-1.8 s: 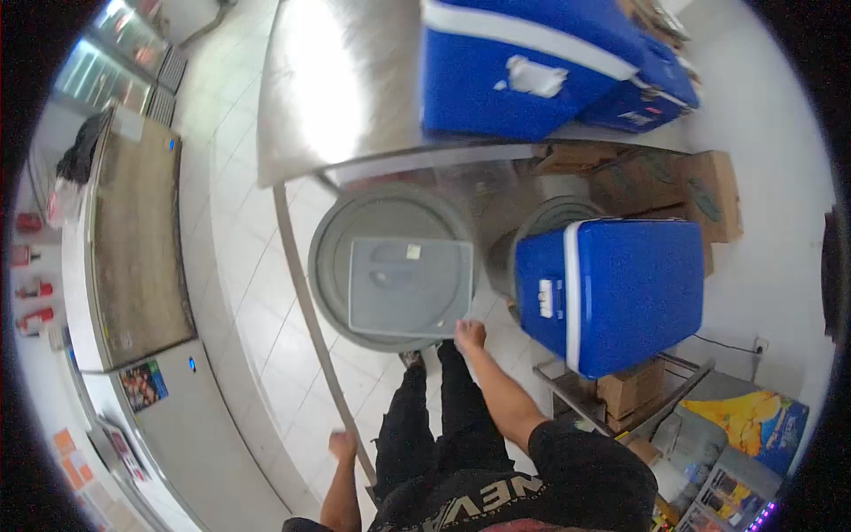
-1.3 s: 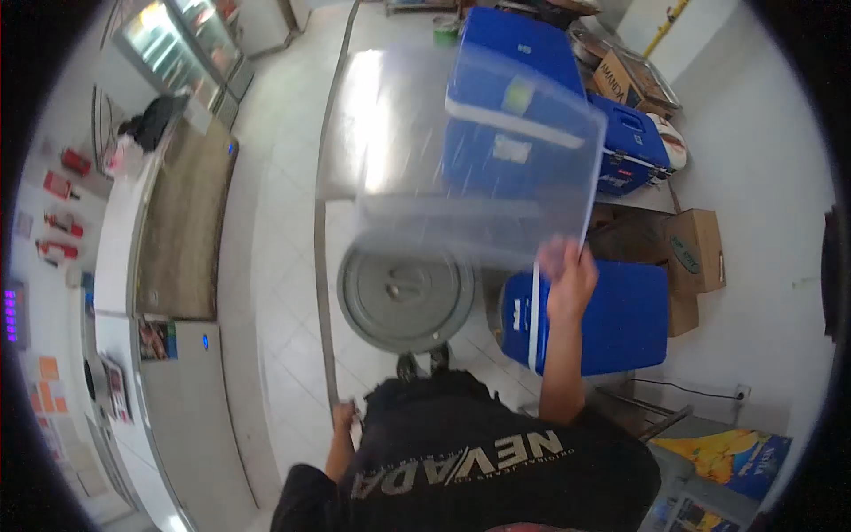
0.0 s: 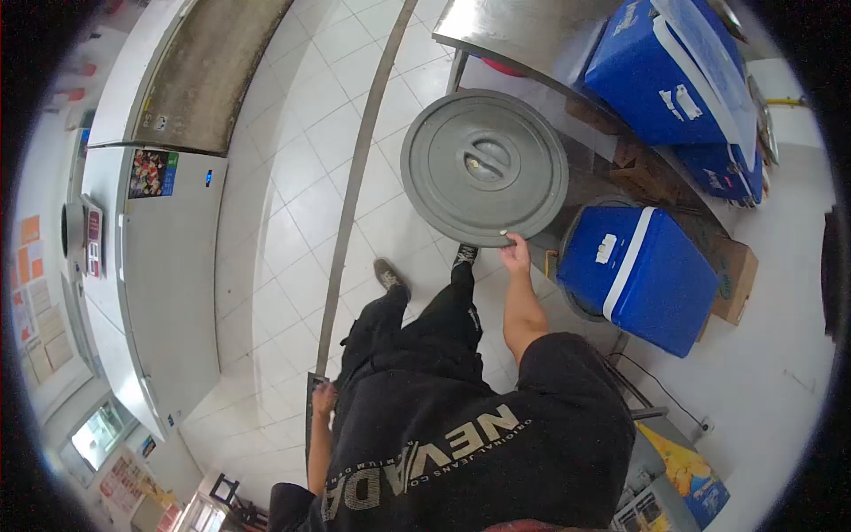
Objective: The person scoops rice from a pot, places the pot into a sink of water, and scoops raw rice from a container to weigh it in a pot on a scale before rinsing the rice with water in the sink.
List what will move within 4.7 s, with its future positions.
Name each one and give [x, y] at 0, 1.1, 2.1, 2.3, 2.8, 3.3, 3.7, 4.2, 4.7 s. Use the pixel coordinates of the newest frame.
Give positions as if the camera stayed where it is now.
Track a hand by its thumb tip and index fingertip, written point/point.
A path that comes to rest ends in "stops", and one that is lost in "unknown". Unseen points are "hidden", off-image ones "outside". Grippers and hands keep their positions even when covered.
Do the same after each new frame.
round gray bin lid: [484, 168] [485, 31] [459, 84] stops
clear round plastic scoop tub: hidden hidden [463, 145] [463, 145] [500, 165] [466, 173] [444, 164] [482, 180] [502, 207]
left hand: [330, 384]/[331, 386] [263, 281]/[267, 283] [242, 334]/[242, 342] [255, 308]/[254, 316] [400, 172]/[397, 176] [407, 176]/[405, 180] [410, 173]/[406, 179] [319, 185]/[312, 191] [266, 228]/[261, 240]
right hand: [510, 233]/[509, 230] [498, 93]/[498, 91] [469, 166]/[454, 157] [465, 165]/[450, 159] [484, 180]/[503, 159] [448, 182]/[480, 176] [452, 168]/[465, 172] [484, 198]/[490, 194] [501, 236]/[505, 229]

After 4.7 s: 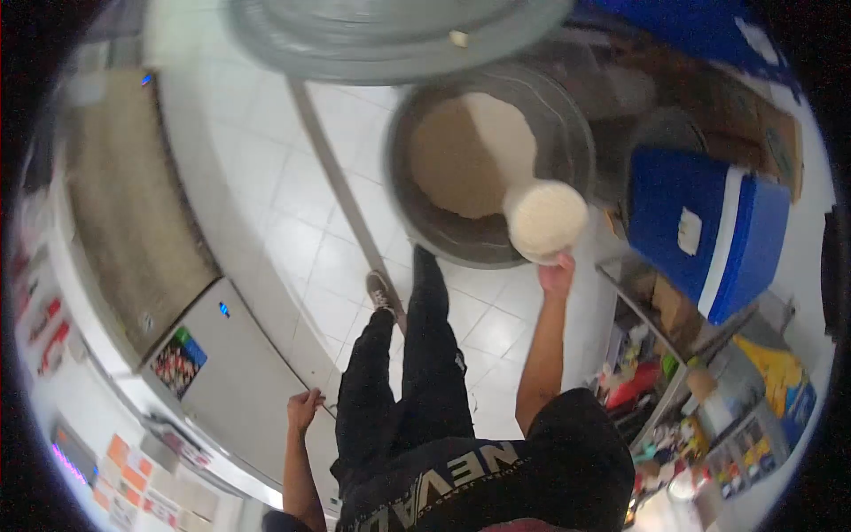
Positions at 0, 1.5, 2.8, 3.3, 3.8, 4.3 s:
clear round plastic scoop tub: [547, 221] [141, 472] [140, 468] [143, 472] [146, 472] [143, 466]
left hand: [317, 389]/[320, 397] [322, 443]/[326, 443] [171, 476]/[173, 469] [172, 471]/[176, 470] [205, 486]/[205, 482] [331, 449]/[331, 450]
right hand: [560, 257]/[559, 238] [134, 480]/[130, 462] [134, 475]/[132, 467] [139, 480]/[136, 471] stops

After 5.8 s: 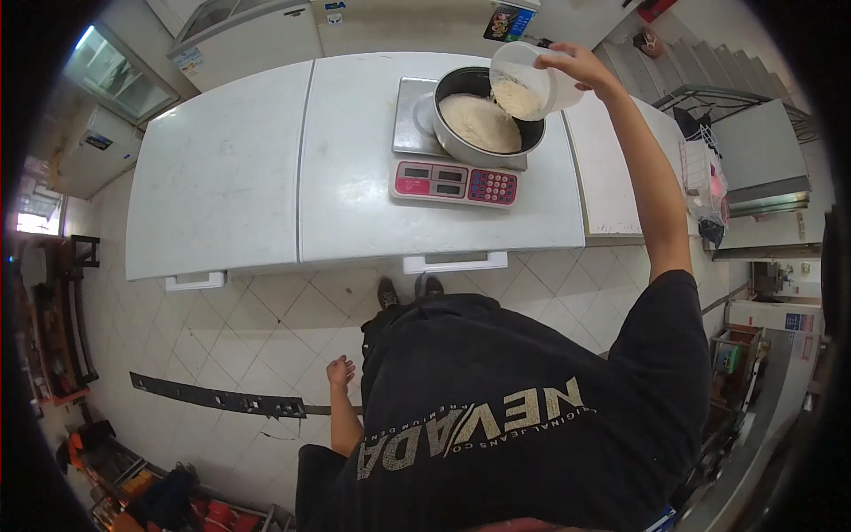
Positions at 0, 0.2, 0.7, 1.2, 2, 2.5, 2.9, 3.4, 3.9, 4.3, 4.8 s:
clear round plastic scoop tub: [535, 81] [541, 81] [512, 93] [480, 103] [540, 77] [548, 73] [537, 79] [542, 81] stops
left hand: [344, 356]/[346, 359] [342, 358]/[344, 361] [353, 282]/[357, 282] [485, 151]/[487, 149] [365, 277]/[371, 272] [347, 375]/[349, 381] [343, 354]/[345, 357] [346, 365]/[348, 369] [340, 354]/[344, 356] stops
right hand: [542, 63]/[553, 50] [553, 61]/[560, 58] [504, 102]/[528, 60] [487, 122]/[494, 78] [567, 64]/[561, 68] [579, 61]/[579, 60] [548, 67]/[569, 52] [556, 72]/[579, 61] [565, 67]/[581, 60] stops

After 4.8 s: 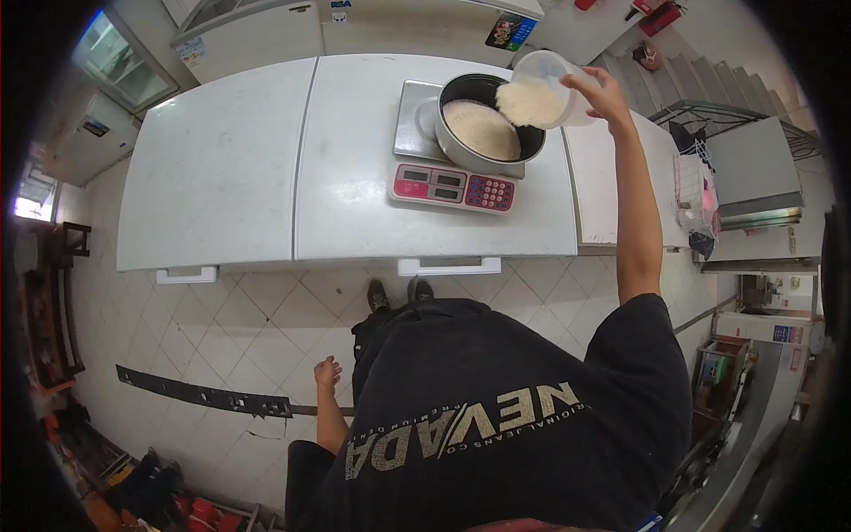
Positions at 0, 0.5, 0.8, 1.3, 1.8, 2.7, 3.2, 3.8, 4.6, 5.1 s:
round gray bin lid: hidden hidden hidden [616, 488] [616, 488] [615, 491] [558, 517] [539, 508] [558, 492] [558, 492]
large gray rice bin: hidden hidden hidden [521, 489] [521, 489] [521, 489] [519, 486] [517, 483] [534, 471] [534, 471]
clear round plastic scoop tub: [552, 90] [579, 89] [614, 115] [539, 423] [548, 519] [565, 512] hidden hidden hidden hidden
left hand: [331, 356]/[334, 359] [334, 360]/[336, 363] [342, 367]/[337, 362] [372, 292]/[367, 292] [426, 401]/[419, 395] [562, 435]/[555, 431] [552, 450]/[548, 446] [508, 467]/[501, 464] [514, 305]/[500, 298] [505, 156]/[493, 150]
right hand: [570, 78]/[584, 74] [614, 77]/[605, 79] [649, 136]/[628, 126] [535, 439]/[533, 436] [543, 528]/[538, 519] [592, 495]/[588, 497] [512, 530]/[510, 525] [500, 508]/[491, 507] [516, 455]/[512, 455] [552, 425]/[548, 425]

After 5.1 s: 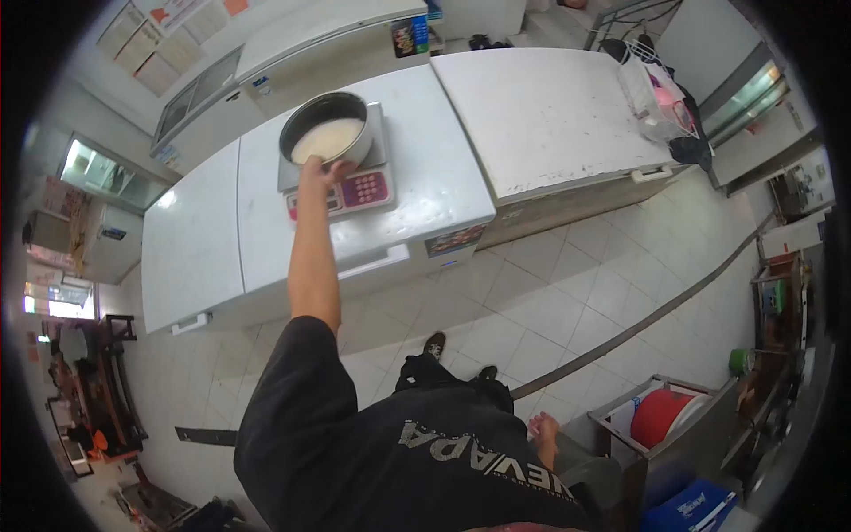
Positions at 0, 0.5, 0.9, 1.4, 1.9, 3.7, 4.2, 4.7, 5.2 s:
metal rice cooker pot: [326, 133] [533, 198] [686, 290] [747, 263] [769, 237] [795, 185] [790, 168] [785, 155] [785, 148]
left hand: [328, 155]/[332, 154] [517, 232]/[518, 228] [683, 285]/[677, 288] [749, 244]/[743, 246] [771, 227]/[768, 231] [795, 182]/[794, 183] [793, 166]/[791, 167] [786, 153]/[785, 153] [786, 147]/[784, 146]
right hand: [541, 414]/[537, 414] [588, 361]/[586, 362] [698, 316]/[691, 303] [749, 291]/[745, 279] [773, 261]/[769, 250] [799, 200]/[796, 193] [793, 179]/[790, 177] [784, 190]/[783, 192] [787, 172]/[787, 173]

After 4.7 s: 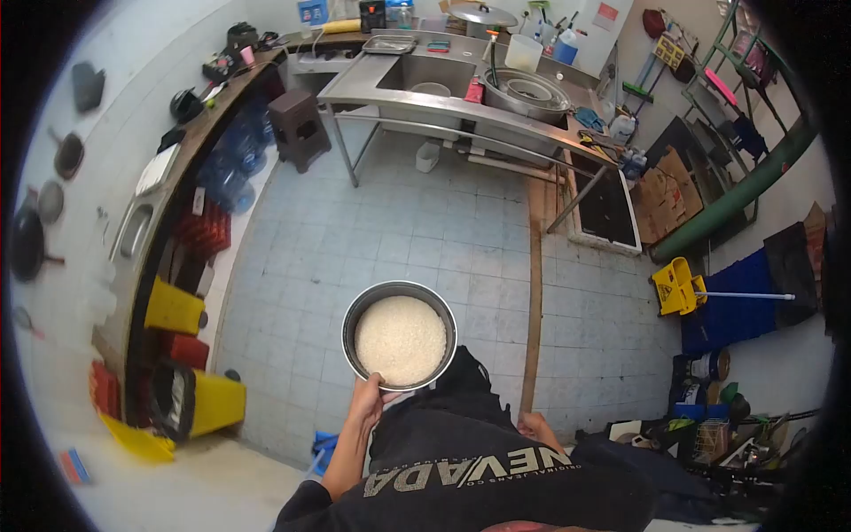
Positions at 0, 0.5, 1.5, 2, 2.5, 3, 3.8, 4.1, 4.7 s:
metal rice cooker pot: [399, 335] [399, 148] [386, 56] [397, 61] [417, 68] [417, 66] [407, 69] stops
green faucet hose: [493, 60] [493, 60] [477, 46] [479, 70] [471, 41] stops
orange tap handle: [492, 33] [492, 33] [492, 33] [492, 33] [492, 33] [495, 39] [507, 50] [509, 50] [511, 61]
left hand: [382, 379]/[383, 364] [386, 164]/[383, 167] [374, 53]/[372, 58] [390, 56]/[388, 63] [407, 65]/[406, 71] [407, 63]/[407, 69] [398, 66]/[399, 72] stops
right hand: [518, 413]/[520, 417] [493, 173]/[494, 178] [481, 59]/[480, 67] [462, 77]/[461, 82] [486, 30]/[490, 37] [488, 33]/[493, 38] [493, 36]/[494, 38] [494, 35]/[496, 37] [459, 90]/[455, 92]

